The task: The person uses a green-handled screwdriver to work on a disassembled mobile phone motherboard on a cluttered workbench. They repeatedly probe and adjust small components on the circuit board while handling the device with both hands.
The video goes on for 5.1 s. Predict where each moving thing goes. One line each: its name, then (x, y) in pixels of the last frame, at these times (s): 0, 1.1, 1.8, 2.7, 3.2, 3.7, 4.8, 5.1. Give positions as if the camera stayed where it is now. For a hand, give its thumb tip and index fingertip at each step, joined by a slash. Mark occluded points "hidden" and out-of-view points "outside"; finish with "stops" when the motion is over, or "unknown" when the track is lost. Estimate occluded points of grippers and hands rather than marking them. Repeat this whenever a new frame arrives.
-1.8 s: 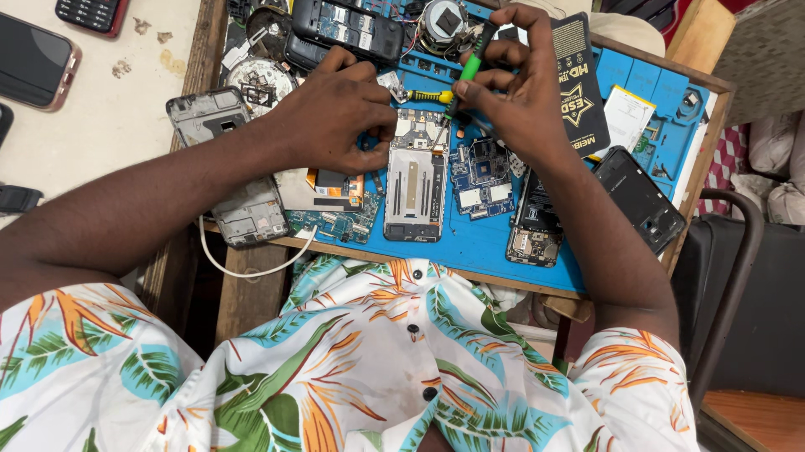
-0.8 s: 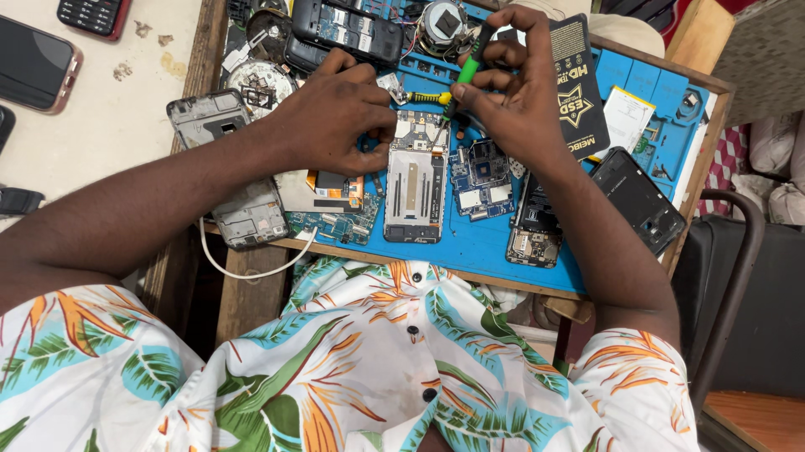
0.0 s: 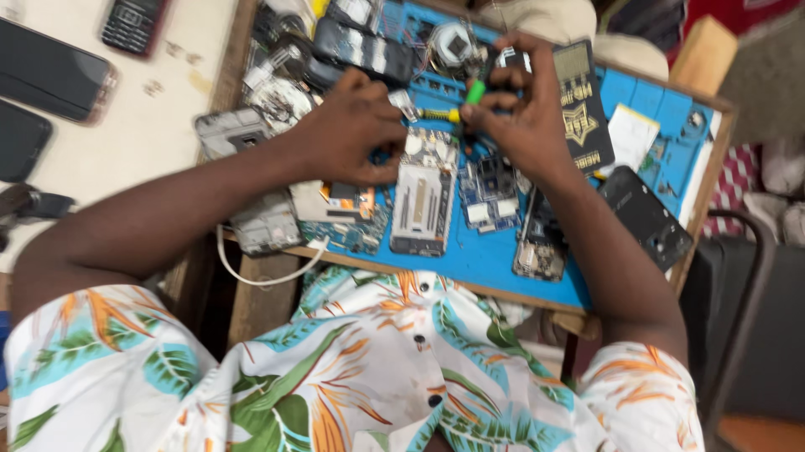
green-handled screwdriver: (475, 92) (482, 132) (477, 158) (476, 143) (475, 141) (497, 136) stops
left hand: (390, 168)/(382, 153) (411, 198)/(426, 170) (406, 204)/(422, 175) (405, 207)/(423, 177) (406, 205)/(422, 176) (422, 192)/(426, 160) (398, 157)/(395, 139) (396, 156)/(394, 139)
right hand: (468, 111)/(502, 46) (475, 153)/(511, 94) (454, 182)/(504, 141) (457, 167)/(507, 125) (457, 166)/(506, 122) (463, 162)/(535, 110) (473, 162)/(539, 107) (474, 160)/(540, 105)

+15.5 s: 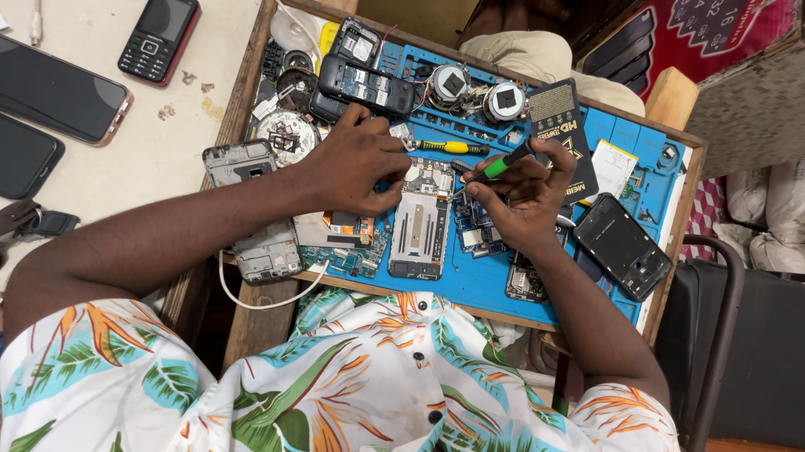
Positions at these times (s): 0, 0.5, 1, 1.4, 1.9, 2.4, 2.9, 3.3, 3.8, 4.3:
green-handled screwdriver: (496, 167) (500, 173) (502, 163) (501, 166) (501, 160) (495, 159) (488, 159) (457, 149) (460, 147) (476, 150)
left hand: (395, 190)/(387, 179) (398, 190)/(388, 179) (412, 191)/(410, 161) (408, 198)/(412, 161) (404, 208)/(404, 165) (404, 210)/(405, 166) (406, 208)/(407, 163) (408, 208)/(409, 170) stops
right hand: (475, 188)/(529, 145) (479, 181)/(535, 139) (483, 179)/(541, 150) (482, 179)/(538, 151) (484, 168)/(535, 149) (479, 169)/(529, 150) (468, 171)/(514, 148) (441, 157)/(464, 142) (457, 151)/(469, 135) (469, 151)/(489, 137)

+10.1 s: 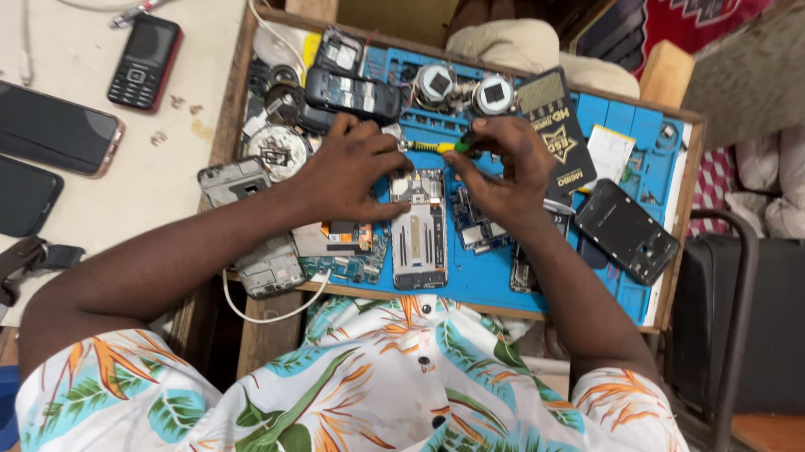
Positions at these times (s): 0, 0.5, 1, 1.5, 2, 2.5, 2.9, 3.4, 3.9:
green-handled screwdriver: (463, 146) (475, 139) (479, 135) (459, 159) (452, 149) (461, 149) (440, 160) (433, 157) (400, 163)
left hand: (404, 213)/(402, 172) (405, 211)/(401, 170) (409, 207)/(405, 172) (403, 215)/(401, 169) (375, 204)/(406, 168) (373, 174)/(397, 158) (383, 178)/(395, 167) (384, 186)/(394, 173) (392, 186)/(399, 167)
right hand: (447, 156)/(476, 118) (467, 146)/(502, 113) (468, 149)/(514, 113) (448, 172)/(481, 132) (445, 168)/(481, 134) (456, 158)/(501, 132) (436, 174)/(474, 145) (429, 179)/(464, 148) (403, 175)/(409, 154)

